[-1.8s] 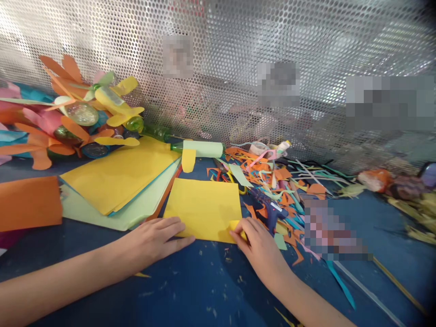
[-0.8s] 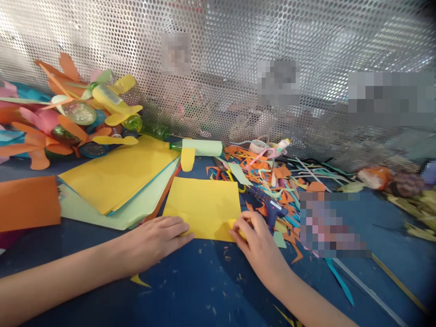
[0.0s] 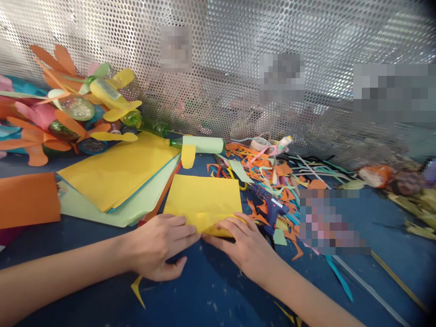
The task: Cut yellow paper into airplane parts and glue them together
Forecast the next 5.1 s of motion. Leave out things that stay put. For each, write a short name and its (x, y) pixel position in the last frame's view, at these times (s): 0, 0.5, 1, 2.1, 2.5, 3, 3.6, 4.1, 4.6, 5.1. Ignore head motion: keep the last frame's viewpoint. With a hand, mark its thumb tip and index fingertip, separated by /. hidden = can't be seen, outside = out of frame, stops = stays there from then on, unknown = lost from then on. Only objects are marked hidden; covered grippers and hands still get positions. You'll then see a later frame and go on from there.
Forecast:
creased yellow paper sheet: (204, 204) (204, 206) (205, 207) (204, 206) (205, 206) (207, 207) (207, 205) (210, 210) (218, 198) (204, 235)
left hand: (185, 255)/(204, 240) (185, 245)/(190, 243) (165, 227)/(154, 241) (193, 260)/(206, 238) (183, 236)/(173, 248) (170, 232)/(147, 243) (177, 227)/(169, 224) (169, 218)/(181, 169) (192, 176)/(191, 160) (199, 181)/(194, 158)
right hand: (224, 243)/(205, 237) (247, 246)/(233, 243) (257, 245)/(248, 246) (230, 251)/(209, 236) (245, 247)/(235, 245) (255, 243)/(251, 250) (233, 235)/(229, 207) (251, 232)/(246, 229) (265, 211)/(265, 215) (259, 206)/(246, 204)

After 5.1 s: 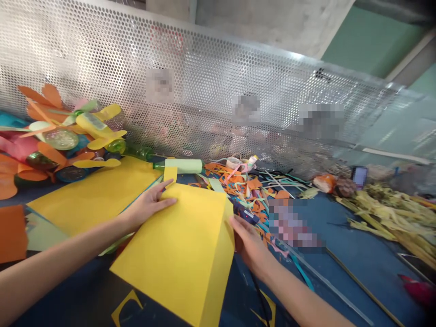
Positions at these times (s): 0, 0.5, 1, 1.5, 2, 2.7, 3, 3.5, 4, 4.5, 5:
creased yellow paper sheet: (183, 250) (194, 232) (170, 177) (162, 172) (158, 171) (165, 177) (176, 189) (173, 251) (186, 259) stops
scissors with red and yellow handles: hidden hidden hidden hidden (217, 186) (257, 171) (256, 174) (249, 178) (247, 181) (255, 179) (260, 177)
left hand: (178, 199)/(174, 180) (178, 209)/(184, 211) (158, 180)/(160, 185) (149, 177)/(152, 178) (145, 177)/(147, 176) (151, 179)/(154, 179) (161, 184)/(165, 185) (178, 204)/(182, 179) (227, 196)/(225, 197) (229, 184)/(228, 182) (227, 206)/(229, 194)
right hand: (229, 216)/(220, 217) (231, 213)/(229, 204) (225, 199)/(222, 200) (202, 197)/(206, 192) (209, 188)/(215, 191) (246, 167)/(250, 173) (252, 165)/(249, 177) (246, 172)/(243, 184) (242, 177)/(239, 188) (249, 175)/(245, 185) (257, 173)/(254, 185)

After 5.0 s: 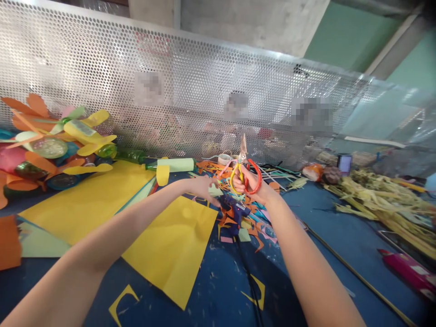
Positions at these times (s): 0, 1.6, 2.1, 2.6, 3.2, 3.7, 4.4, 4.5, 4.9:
creased yellow paper sheet: (176, 247) (176, 247) (176, 247) (168, 239) (178, 198) (154, 167) (180, 186) (179, 187) (182, 194)
scissors with red and yellow handles: (244, 170) (246, 169) (242, 171) (232, 177) (230, 172) (229, 172) (229, 172) (227, 176) (237, 169)
right hand: (242, 166)/(241, 178) (244, 164)/(242, 176) (245, 163)/(237, 179) (223, 176)/(220, 176) (214, 180)/(222, 175) unknown

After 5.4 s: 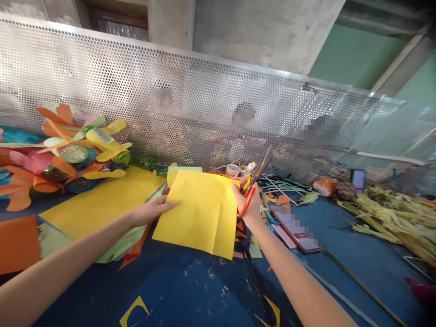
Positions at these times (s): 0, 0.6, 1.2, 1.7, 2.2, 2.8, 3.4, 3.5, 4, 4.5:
creased yellow paper sheet: (199, 212) (193, 195) (161, 159) (172, 164) (172, 164) (171, 163) (169, 163) (169, 162) (173, 166) (177, 168)
scissors with red and yellow handles: (251, 183) (239, 186) (221, 206) (219, 206) stops
left hand: (179, 202)/(187, 205) (175, 195)/(181, 195) (151, 173)/(155, 169) (160, 176)/(164, 173) (160, 176)/(164, 173) (159, 175)/(163, 172) (158, 174)/(163, 171) (158, 174)/(163, 170) (162, 176)/(166, 172) (162, 177)/(168, 173)
right hand: (234, 186)/(241, 185) (224, 189)/(231, 189) (218, 198)/(216, 216) (210, 202)/(215, 219) (209, 204)/(217, 217) (212, 198)/(218, 215) (211, 197)/(224, 216) (210, 197)/(224, 216) (212, 198)/(215, 222) (219, 193)/(212, 216)

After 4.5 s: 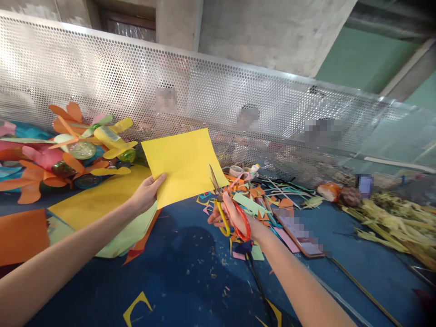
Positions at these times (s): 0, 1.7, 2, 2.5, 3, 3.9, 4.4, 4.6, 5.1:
creased yellow paper sheet: (185, 167) (188, 170) (188, 169) (188, 168) (187, 169) (192, 174) (190, 178) (194, 181) (196, 182)
left hand: (167, 176)/(173, 172) (171, 177)/(176, 173) (172, 177)/(177, 173) (171, 176)/(177, 173) (172, 177)/(177, 174) (175, 180)/(180, 178) (175, 181)/(181, 180) (178, 183)/(183, 182) (180, 184)/(185, 184)
right hand: (223, 193)/(216, 216) (221, 194)/(222, 217) (223, 195)/(225, 215) (221, 197)/(226, 218) (220, 195)/(225, 216) (224, 191)/(216, 215) unknown

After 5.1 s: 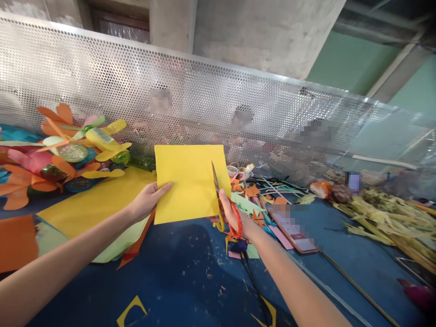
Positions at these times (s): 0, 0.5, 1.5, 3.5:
creased yellow paper sheet: (191, 183) (191, 181) (190, 182) (146, 232)
scissors with red and yellow handles: (222, 200) (222, 199) (224, 199) (232, 229)
left hand: (174, 186)/(180, 185) (174, 186)/(181, 184) (176, 186)/(181, 184) (156, 181)/(181, 150)
right hand: (218, 190)/(205, 198) (220, 192)/(218, 217) (218, 193)/(223, 214) (238, 237)/(227, 251)

